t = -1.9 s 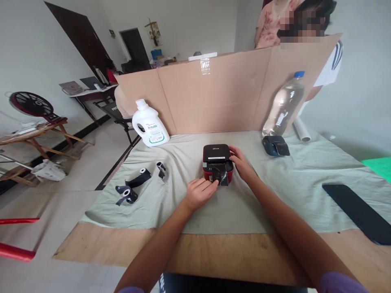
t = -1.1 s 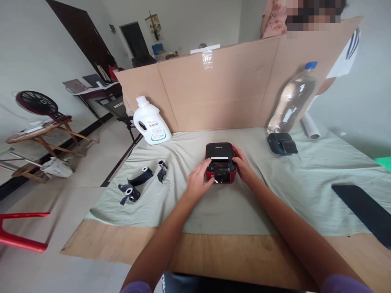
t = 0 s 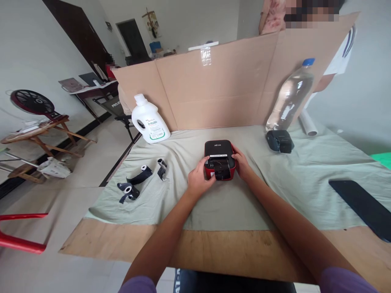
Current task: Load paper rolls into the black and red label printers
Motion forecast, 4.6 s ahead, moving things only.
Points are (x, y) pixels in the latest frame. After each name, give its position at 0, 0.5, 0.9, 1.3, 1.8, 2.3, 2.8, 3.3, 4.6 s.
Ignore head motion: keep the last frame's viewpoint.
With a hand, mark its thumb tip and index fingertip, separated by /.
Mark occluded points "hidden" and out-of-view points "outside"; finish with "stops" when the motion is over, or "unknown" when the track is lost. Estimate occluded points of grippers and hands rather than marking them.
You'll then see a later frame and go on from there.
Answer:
red and black label printer: (219, 160) (219, 160) (195, 144) (157, 141) (160, 143) stops
small black label printer: (279, 142) (279, 142) (279, 142) (279, 142) (279, 142) (278, 140) (265, 146) (221, 160) (222, 164)
left hand: (213, 175)/(209, 157) (217, 177)/(203, 153) (190, 160)/(185, 141) (156, 151)/(154, 140) (152, 152)/(147, 140) (227, 189)/(229, 176) (236, 207)/(237, 188) (234, 208)/(237, 193) (211, 163)/(213, 159)
right hand: (231, 155)/(227, 143) (231, 167)/(230, 151) (196, 159)/(199, 135) (154, 149)/(157, 133) (180, 151)/(180, 139) (277, 142)/(294, 132) (258, 152)/(275, 141) (215, 169)/(230, 156) (232, 158)/(229, 153)

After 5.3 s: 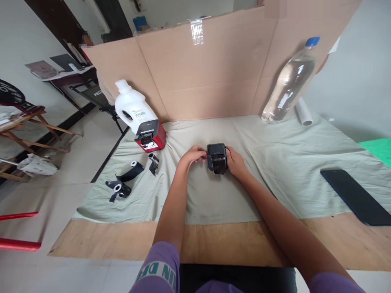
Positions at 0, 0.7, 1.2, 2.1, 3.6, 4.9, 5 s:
black paper roll with white core: hidden hidden (219, 158) (219, 158) (129, 191) (140, 190) (139, 189)
left hand: (207, 156)/(207, 156) (208, 151)/(211, 144) (209, 146)/(209, 143) (207, 140)/(207, 139) (126, 194)/(121, 197) (144, 188)/(139, 181) (143, 188)/(139, 182)

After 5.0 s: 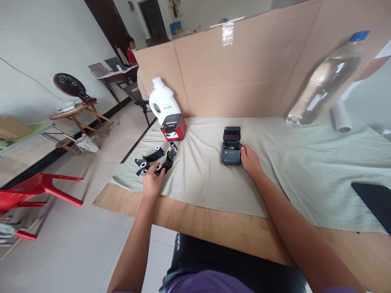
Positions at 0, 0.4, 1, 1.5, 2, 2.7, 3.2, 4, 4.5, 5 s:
small black label printer: (231, 148) (231, 148) (231, 148) (231, 148) (232, 149) (232, 148) (231, 147) (232, 151) (230, 152) (290, 134)
thin black paper roll: (173, 148) (173, 148) (173, 147) (213, 145) (232, 144) (231, 145) (231, 148) hidden hidden hidden
left hand: (163, 169)/(160, 163) (161, 168)/(154, 161) (173, 149)/(177, 142) (212, 143)/(213, 136) (228, 143)/(230, 139) (225, 161)/(232, 154) (230, 161)/(233, 155) (229, 161)/(231, 157) (230, 167)/(229, 150) (288, 151)/(288, 135)
right hand: (243, 148)/(239, 145) (243, 148)/(239, 145) (243, 148)/(238, 145) (242, 147)/(241, 144) (235, 145)/(232, 142) (233, 146)/(232, 143) (236, 135)/(240, 127) (231, 148)/(233, 140) (232, 145)/(234, 143) (307, 128)/(293, 134)

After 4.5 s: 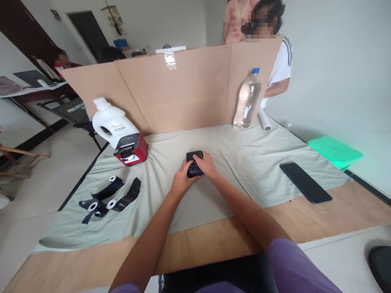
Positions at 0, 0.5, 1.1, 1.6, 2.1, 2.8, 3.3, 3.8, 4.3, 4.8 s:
red and black label printer: (131, 150) (131, 150) (131, 150) (133, 149) (139, 150) (196, 159) stops
small black label printer: (195, 163) (235, 138) (245, 141) stops
left hand: (198, 177)/(193, 161) (239, 151)/(235, 138) (241, 153)/(239, 140) (118, 141)/(112, 142) (125, 151)/(128, 148) (180, 165)/(179, 155) (182, 167)/(181, 157) (182, 167)/(184, 164) stops
right hand: (195, 156)/(198, 153) (245, 132)/(239, 137) (258, 133)/(254, 132) (162, 156)/(162, 144) (137, 161)/(144, 139) (197, 173)/(206, 150) (197, 174)/(206, 151) (199, 174)/(203, 156) (199, 174)/(202, 156) (200, 174)/(203, 151)

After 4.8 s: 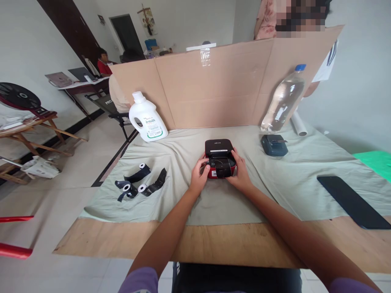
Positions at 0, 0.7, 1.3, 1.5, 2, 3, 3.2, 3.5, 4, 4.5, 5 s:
red and black label printer: (220, 160) (219, 157) (218, 157) (217, 157) (216, 156) (215, 155) (214, 155) (214, 155) (217, 152) (221, 154) (221, 154)
black paper roll with white core: (129, 190) (129, 190) (129, 190) (129, 190) (129, 190) (126, 191) (127, 191) (127, 183) (171, 165) (171, 171) (173, 175)
black paper roll with white core: hidden (220, 164) (219, 158) (215, 149) (157, 149) (160, 157) stops
right hand: (224, 173)/(231, 151) (235, 165)/(226, 155) (220, 158)/(219, 158) (215, 152)/(213, 150) (157, 153)/(158, 149) (125, 196)/(130, 190) (129, 193)/(129, 191) (130, 186)/(126, 180) (172, 166)/(169, 158) (176, 174)/(170, 166) (176, 175)/(172, 173)

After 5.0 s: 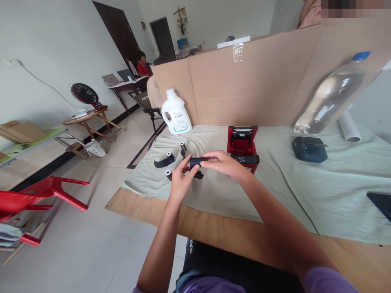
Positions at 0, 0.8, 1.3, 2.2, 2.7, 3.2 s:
red and black label printer: (243, 149) (243, 149) (243, 149) (243, 149) (244, 158) (243, 157)
black paper roll with white core: (197, 164) (206, 160) (239, 151) (240, 154) (241, 163) (241, 169)
left hand: (199, 165)/(193, 154) (204, 172)/(195, 159) unknown
right hand: (200, 164)/(196, 162) (210, 156)/(204, 156) (243, 146)/(238, 147) (244, 143)/(243, 147) (256, 138)/(253, 140) (256, 153)/(254, 140)

